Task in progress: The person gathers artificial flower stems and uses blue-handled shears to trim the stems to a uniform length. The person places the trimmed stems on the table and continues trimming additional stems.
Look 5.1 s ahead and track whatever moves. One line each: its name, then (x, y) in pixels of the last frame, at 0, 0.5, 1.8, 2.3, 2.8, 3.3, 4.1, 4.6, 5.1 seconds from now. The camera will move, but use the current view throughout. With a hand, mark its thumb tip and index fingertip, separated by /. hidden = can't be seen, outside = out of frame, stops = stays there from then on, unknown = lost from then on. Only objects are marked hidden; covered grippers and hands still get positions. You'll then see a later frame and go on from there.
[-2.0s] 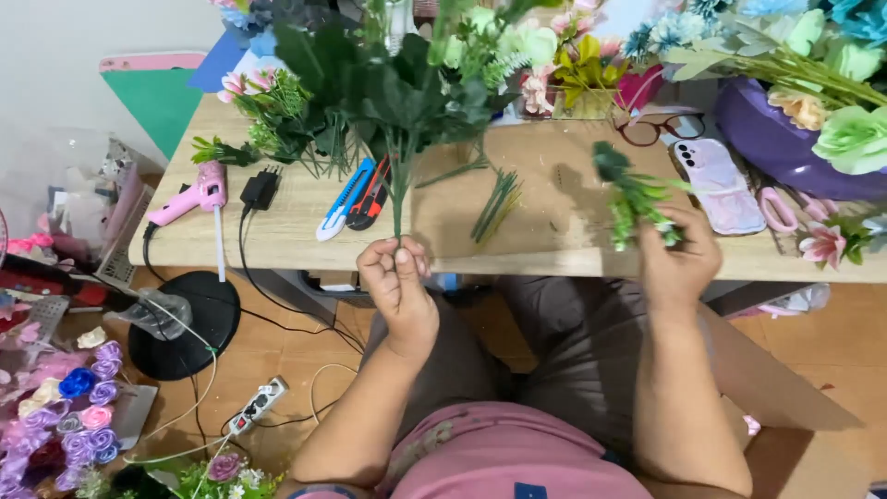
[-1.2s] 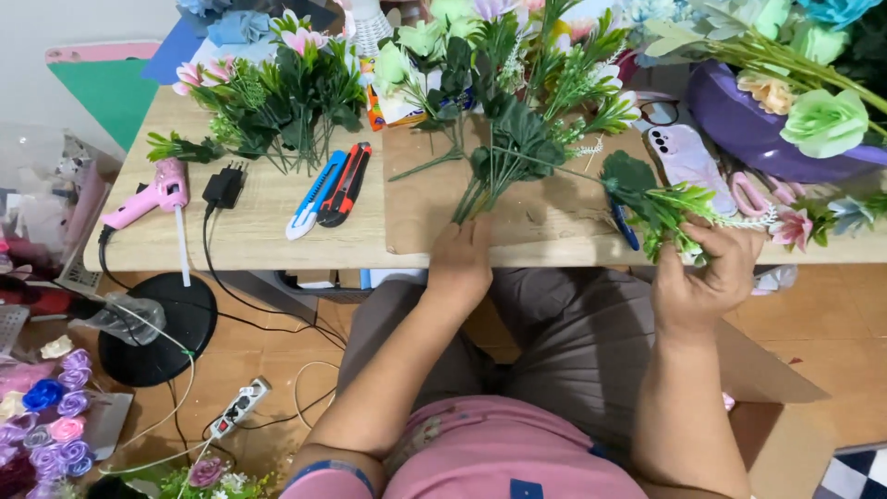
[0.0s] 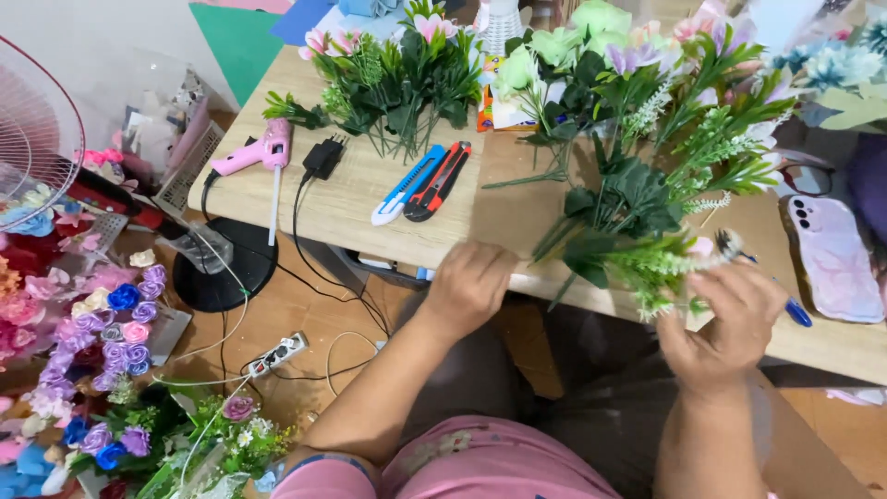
artificial purple lily bunch: (651, 152) (651, 152) (651, 152) (651, 152) (651, 152) (664, 160) (738, 215) (655, 199) (669, 216)
green sprig with small white flowers: (638, 261) (323, 90) (382, 70) hidden hidden hidden hidden hidden hidden
bare green stem stub: (527, 179) (527, 179) (527, 179) (548, 178) (503, 195) stops
left hand: (506, 261)/(513, 263) (356, 127)/(358, 139) (408, 115)/(380, 85) (515, 190)/(519, 182) (564, 226)/(551, 215) (597, 259)/(586, 259) (619, 331)/(626, 322) (587, 333)/(609, 339) (593, 346)/(603, 323)
right hand: (674, 297)/(693, 283) (647, 258)/(660, 245) (646, 259)/(648, 254) (644, 262)/(645, 256) (641, 263)/(642, 256) (661, 271)/(659, 262) (741, 287)/(733, 292) (648, 332)/(653, 342) (669, 307)/(664, 309)

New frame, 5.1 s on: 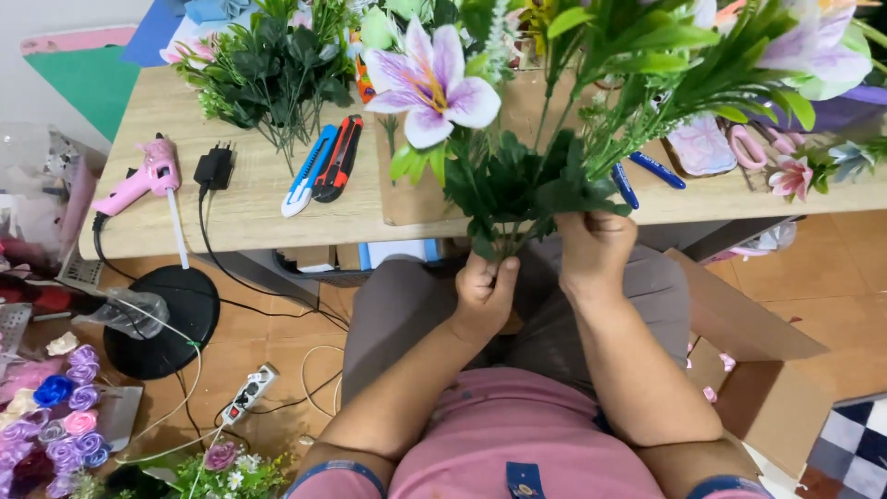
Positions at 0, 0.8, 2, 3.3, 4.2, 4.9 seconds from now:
artificial purple lily bunch: (541, 125) (519, 121) (521, 118) (531, 118) (553, 139) (424, 104)
blue-handled shears: (638, 172) (638, 172) (638, 172) (638, 172) (638, 172) (616, 159)
left hand: (506, 255)/(509, 232) (494, 249)/(511, 262) (490, 252)/(492, 241) (503, 251)/(510, 248) (514, 262)/(509, 272) (456, 226)/(464, 238)
right hand: (560, 201)/(555, 204) (509, 241)/(520, 230) (503, 260)/(515, 251) (556, 221)/(565, 225) (529, 209)/(552, 199) (604, 187)/(632, 156)

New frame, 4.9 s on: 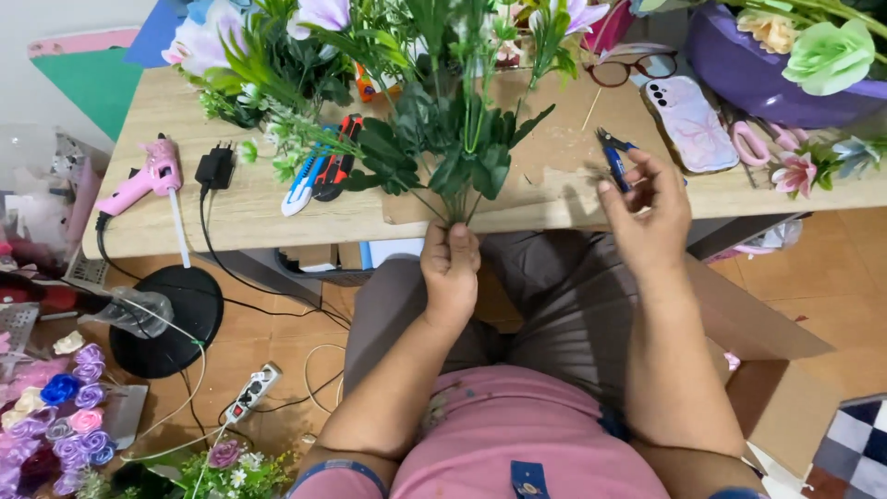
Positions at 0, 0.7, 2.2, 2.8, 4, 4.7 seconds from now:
artificial purple lily bunch: (423, 104) (429, 106) (496, 101) (508, 105) (516, 109) (519, 107)
blue-handled shears: (618, 158) (623, 159) (539, 217) (544, 212) (551, 222) (539, 226)
left hand: (456, 225)/(464, 238) (462, 214)/(470, 223) (511, 197)/(514, 211) (524, 198)/(526, 215) (527, 208)/(526, 215) (520, 203)/(524, 213)
right hand: (604, 186)/(632, 155) (609, 193)/(637, 173) (524, 235)/(518, 223) (529, 226)/(523, 239) (536, 225)/(534, 257) (534, 239)/(523, 248)

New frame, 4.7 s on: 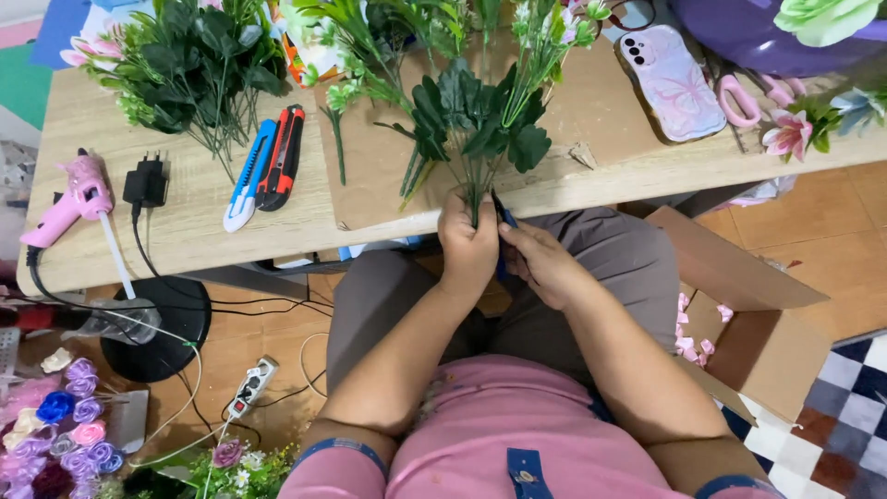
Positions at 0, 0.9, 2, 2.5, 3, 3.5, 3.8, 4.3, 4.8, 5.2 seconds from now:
artificial purple lily bunch: (468, 86) (404, 93) (453, 98) (463, 96) (464, 86) (463, 78) (463, 74) (450, 71) stops
blue-handled shears: (504, 219) (532, 269) (506, 230) (507, 228) (515, 214) (515, 207) (511, 200) (513, 189) (518, 202) (550, 182)
left hand: (481, 196)/(486, 208) (462, 205)/(467, 201) (475, 203)/(477, 216) (481, 198)/(485, 212) (491, 194)/(491, 203) (543, 210)/(505, 191) (535, 200)/(504, 191) (531, 176)/(499, 177) (490, 187)/(490, 201) (458, 197)/(490, 209)
right hand: (505, 227)/(494, 237) (549, 263)/(529, 248) (504, 237)/(501, 215) (514, 217)/(500, 251) (509, 205)/(494, 220) (508, 211)/(499, 224) (502, 214)/(500, 224) (501, 215)/(506, 220) (499, 215)/(505, 220) (519, 204)/(519, 177)

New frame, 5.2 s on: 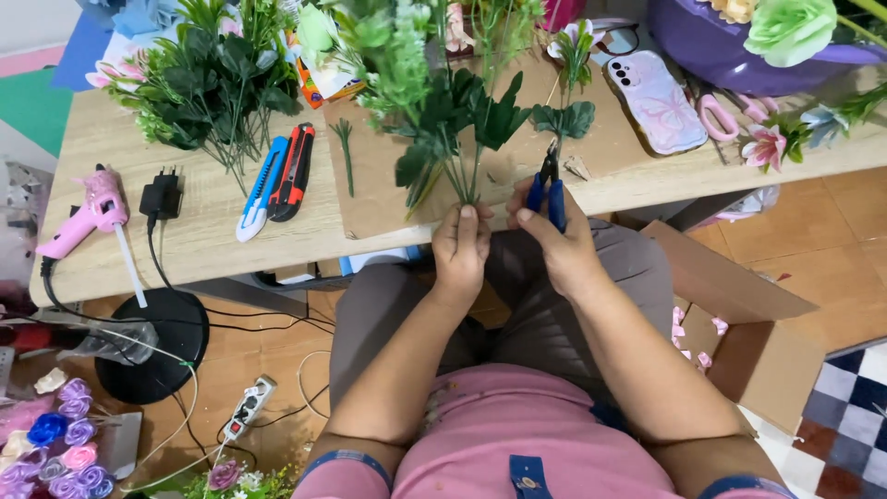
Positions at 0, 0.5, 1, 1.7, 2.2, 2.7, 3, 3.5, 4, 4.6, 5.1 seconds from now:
artificial purple lily bunch: (450, 90) (480, 95) (489, 100) (418, 86) (455, 88) (471, 90) (474, 86) (476, 89) (483, 95) (486, 91) (493, 96)
blue-handled shears: (547, 190) (552, 192) (569, 189) (515, 217) (514, 227) (510, 228) stops
left hand: (461, 206)/(491, 217) (486, 219)/(509, 239) (495, 220)/(507, 242) (466, 205)/(469, 209) (471, 204)/(480, 210) (480, 207)/(484, 220) (482, 210)/(484, 216) (484, 205)/(484, 205) (487, 205)/(484, 198) (490, 209)/(485, 203) (520, 226)/(488, 201)
right hand: (519, 211)/(518, 186) (513, 218)/(517, 184) (524, 223)/(529, 185) (495, 232)/(496, 211) (493, 237)/(498, 213) (494, 231)/(490, 223) (501, 228)/(497, 242) (501, 218)/(498, 253) (503, 218)/(501, 247) (514, 216)/(495, 247) (505, 215)/(494, 234)

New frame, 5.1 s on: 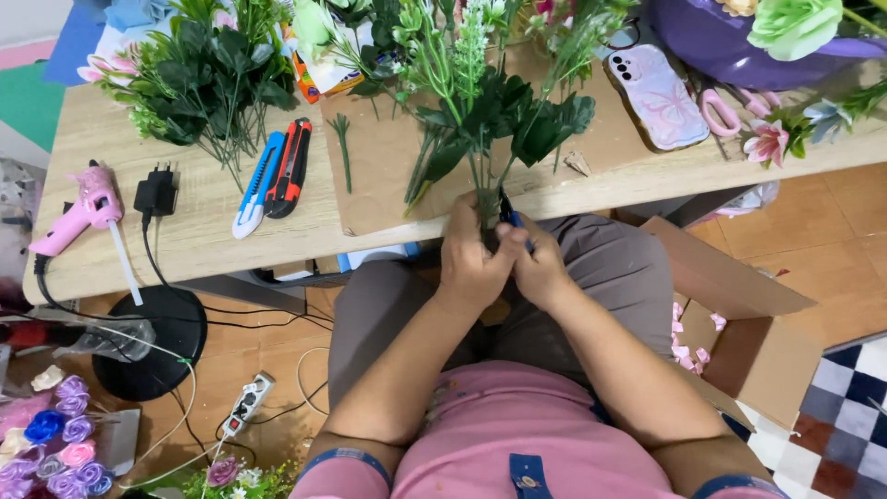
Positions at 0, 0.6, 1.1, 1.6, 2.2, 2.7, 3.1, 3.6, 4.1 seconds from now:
left hand: (523, 223)/(490, 198) (551, 228)/(512, 205) (536, 215)/(513, 206) (492, 197)/(509, 193) (493, 201)/(511, 209) (498, 212)/(517, 223) (489, 207)/(512, 215) stops
right hand: (507, 211)/(496, 231) (495, 225)/(498, 231) (502, 219)/(503, 231) (506, 224)/(508, 243) (512, 215)/(510, 236) (515, 216)/(510, 230) (514, 221)/(506, 227) (510, 219)/(510, 207) (516, 221)/(519, 206)

